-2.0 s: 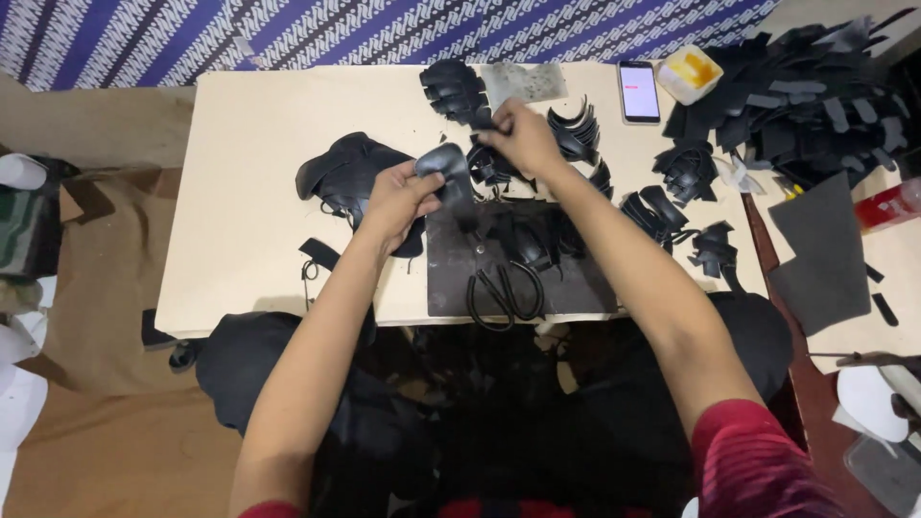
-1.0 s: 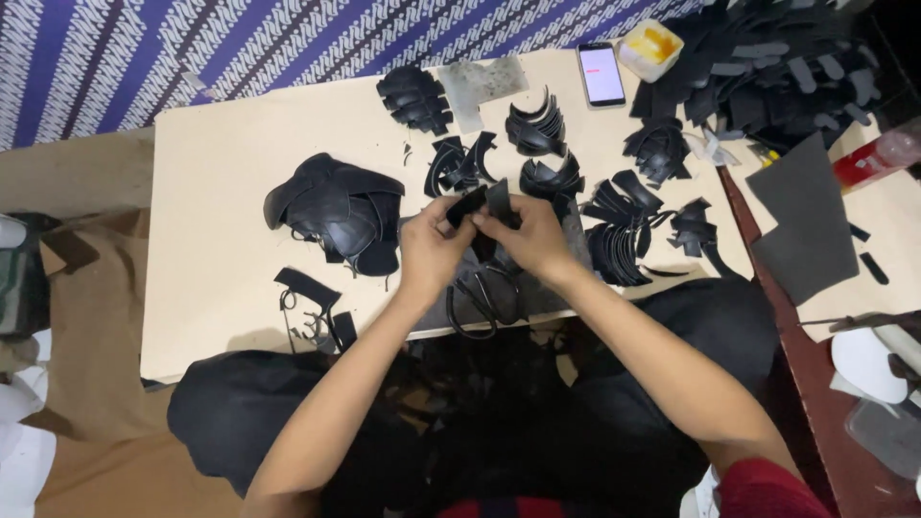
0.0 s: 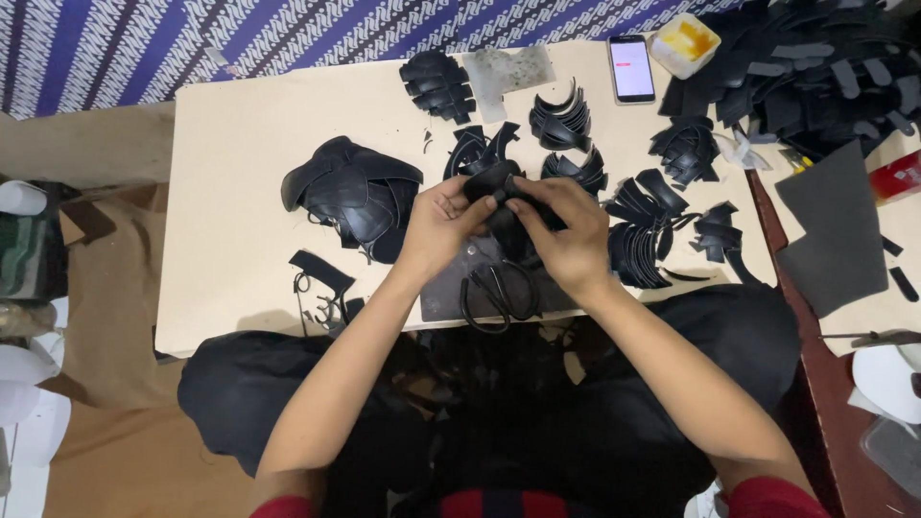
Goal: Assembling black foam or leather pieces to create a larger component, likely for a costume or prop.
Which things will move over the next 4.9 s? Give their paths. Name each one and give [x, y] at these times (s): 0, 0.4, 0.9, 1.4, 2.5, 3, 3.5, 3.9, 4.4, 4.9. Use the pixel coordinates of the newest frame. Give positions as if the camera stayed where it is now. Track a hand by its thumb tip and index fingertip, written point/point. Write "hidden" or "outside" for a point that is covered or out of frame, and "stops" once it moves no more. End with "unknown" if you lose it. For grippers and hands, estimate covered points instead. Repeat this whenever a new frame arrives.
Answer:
black tapered foam plate: [497, 193] [501, 199] [505, 200] [501, 197] [500, 206] [499, 207] [503, 204] [500, 208] [500, 216] [498, 209]
left hand: [500, 203]/[497, 190] [506, 207]/[502, 185] [504, 209]/[505, 188] [494, 203]/[500, 185] [499, 210]/[506, 201] [494, 213]/[484, 228] [507, 208]/[508, 200] [509, 213]/[518, 210] [508, 223]/[508, 216] [499, 211]/[495, 203]
right hand: [515, 196]/[516, 180] [514, 198]/[515, 197] [511, 204]/[522, 192] [500, 220]/[510, 199] [515, 206]/[517, 198] [511, 214]/[517, 205] [514, 206]/[523, 201] [508, 212]/[515, 213] [510, 218]/[515, 218] [512, 204]/[510, 196]

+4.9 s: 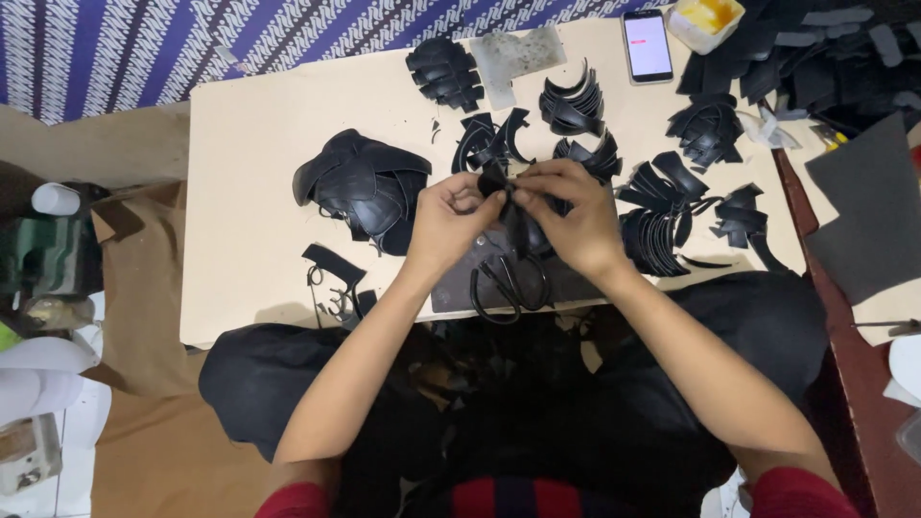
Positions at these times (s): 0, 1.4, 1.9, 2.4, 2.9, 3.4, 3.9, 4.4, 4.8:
black tapered foam plate: [504, 199] [509, 196] [511, 197] [508, 184] [530, 179] [506, 182] [511, 182] [509, 194] [508, 193]
curved black foam strip: [544, 199] [552, 189] [550, 193] [538, 179] [526, 166] [513, 176] [508, 181] stops
left hand: [505, 201]/[501, 192] [506, 196]/[506, 182] [497, 204]/[499, 193] [489, 192]/[487, 186] [466, 171]/[466, 168] [490, 183]/[471, 185] [472, 156]/[490, 173] [495, 186]/[488, 187] [493, 179]/[486, 185]
right hand: [517, 193]/[516, 185] [521, 197]/[537, 180] [520, 203]/[531, 178] [527, 187]/[527, 179] [542, 171]/[544, 168] [533, 184]/[543, 166] [528, 176]/[530, 170] [519, 182]/[530, 187] [527, 180]/[533, 179]

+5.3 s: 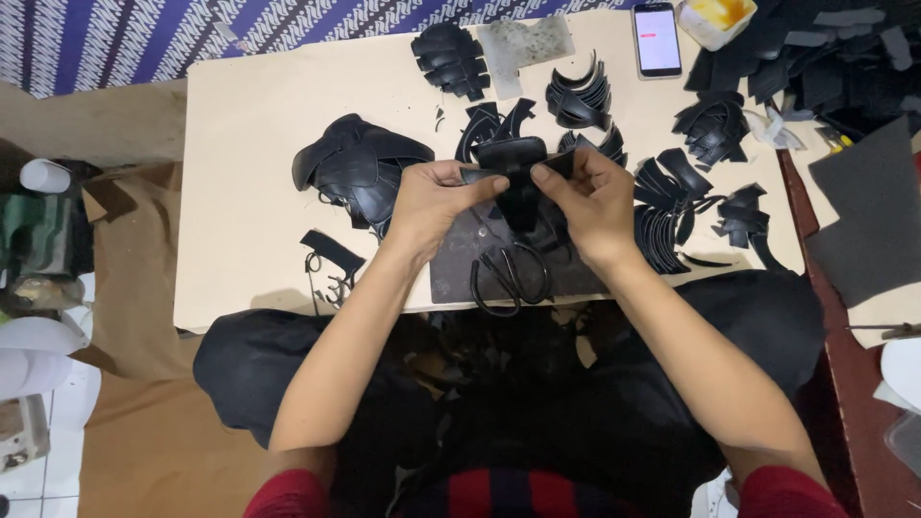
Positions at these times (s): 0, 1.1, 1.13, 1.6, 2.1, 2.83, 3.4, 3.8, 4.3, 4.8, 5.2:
black tapered foam plate: [515, 176] [517, 177] [517, 178] [513, 180] [502, 224] [509, 213] [517, 221] [459, 185] [493, 199] [508, 201] [515, 207]
curved black foam strip: [518, 173] [520, 170] [520, 171] [515, 163] [504, 199] [506, 191] [515, 200] [455, 175] [490, 189] [502, 191] [509, 195]
left hand: [513, 185]/[497, 177] [520, 195]/[500, 145] [518, 194]/[500, 149] [505, 173]/[495, 161] [496, 222]/[493, 196] [489, 199]/[489, 211] [495, 202]/[507, 215] [463, 193]/[466, 176] [491, 202]/[498, 203] [503, 204]/[493, 209] [504, 213]/[502, 212]
right hand: [539, 165]/[550, 174] [538, 175]/[551, 165] [538, 174]/[553, 164] [538, 175]/[543, 149] [501, 208]/[510, 195] [525, 191]/[527, 183] [532, 203]/[537, 188] [717, 119]/[717, 114] [716, 175]/[714, 177] [723, 193]/[715, 196] [672, 215]/[680, 210]

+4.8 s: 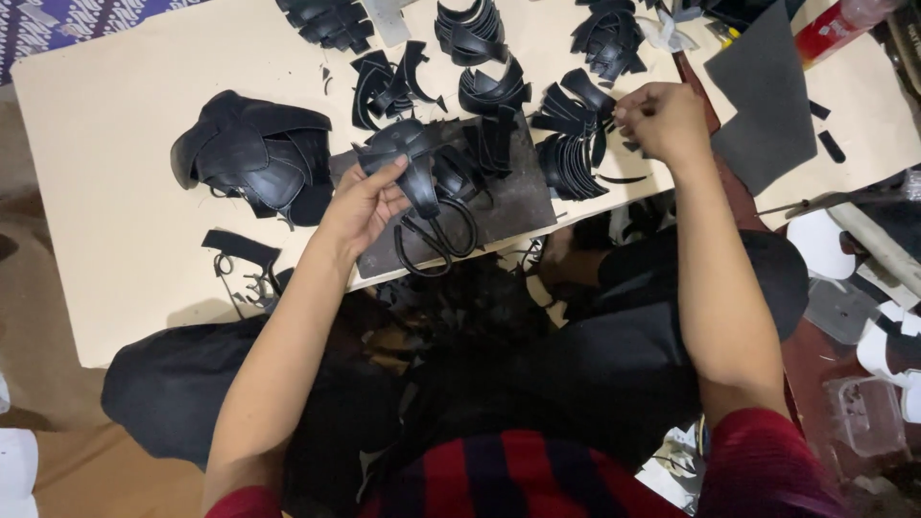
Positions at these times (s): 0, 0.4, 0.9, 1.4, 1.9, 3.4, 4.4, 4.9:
black tapered foam plate: [410, 158] [425, 164] [422, 164] [429, 159] [413, 142] [385, 115] stops
curved black foam strip: [401, 148] [417, 152] [413, 152] [418, 149] [404, 134] [380, 117] stops
curved black foam strip: hidden [567, 146] [553, 144] [516, 152] [467, 144] [437, 149] [429, 134] [433, 138]
left hand: [406, 163]/[397, 170] [415, 172]/[414, 172] [413, 171]/[414, 172] [421, 174]/[419, 166] [418, 155]/[417, 140] [392, 147]/[384, 132] [414, 142]/[405, 125] [406, 138]/[399, 132]
right hand: [625, 111]/[619, 115] [581, 142]/[588, 136] [543, 164]/[558, 153] [527, 183]/[511, 113] [463, 157]/[454, 131] [409, 163]/[399, 143] [426, 131]/[418, 121] [423, 138]/[416, 123]

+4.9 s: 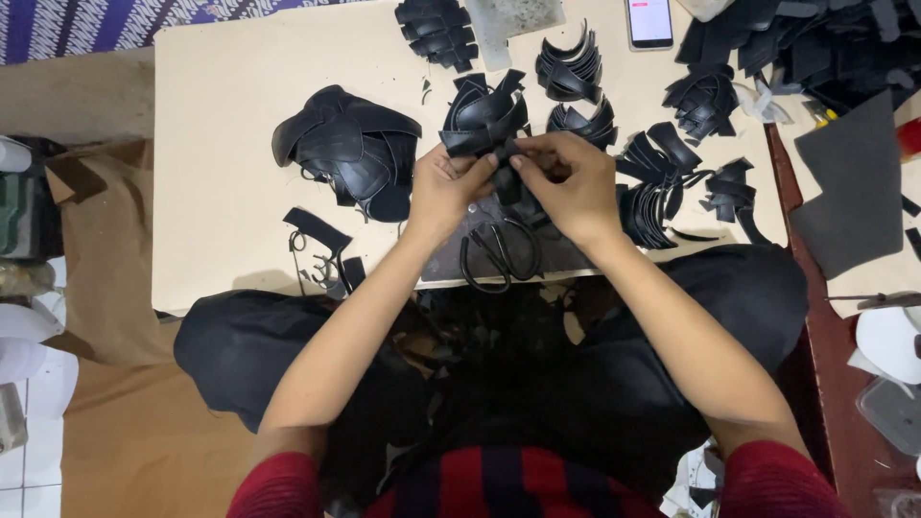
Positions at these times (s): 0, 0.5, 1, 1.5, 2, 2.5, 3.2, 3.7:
black tapered foam plate: [492, 137] [497, 138] [500, 140] [497, 136] [497, 137] [517, 121] [501, 119] [512, 115]
curved black foam strip: [485, 135] [495, 141] [494, 140] [491, 137] [491, 138] [511, 116] [500, 109] [509, 99]
curved black foam strip: [530, 160] [536, 160] [537, 163] [540, 163] [539, 164] [546, 150] [527, 145] [517, 133]
left hand: [505, 155]/[499, 148] [500, 158]/[499, 151] [502, 167]/[503, 158] [496, 161]/[496, 148] [504, 172]/[511, 154] [492, 153]/[505, 137] [480, 143]/[482, 137] [484, 138]/[466, 113]
right hand: [521, 159]/[518, 144] [518, 158]/[519, 151] [513, 150]/[514, 152] [512, 159]/[515, 158] [513, 165]/[514, 155] [520, 147]/[524, 141] [520, 153]/[523, 145] [530, 139]/[528, 131]

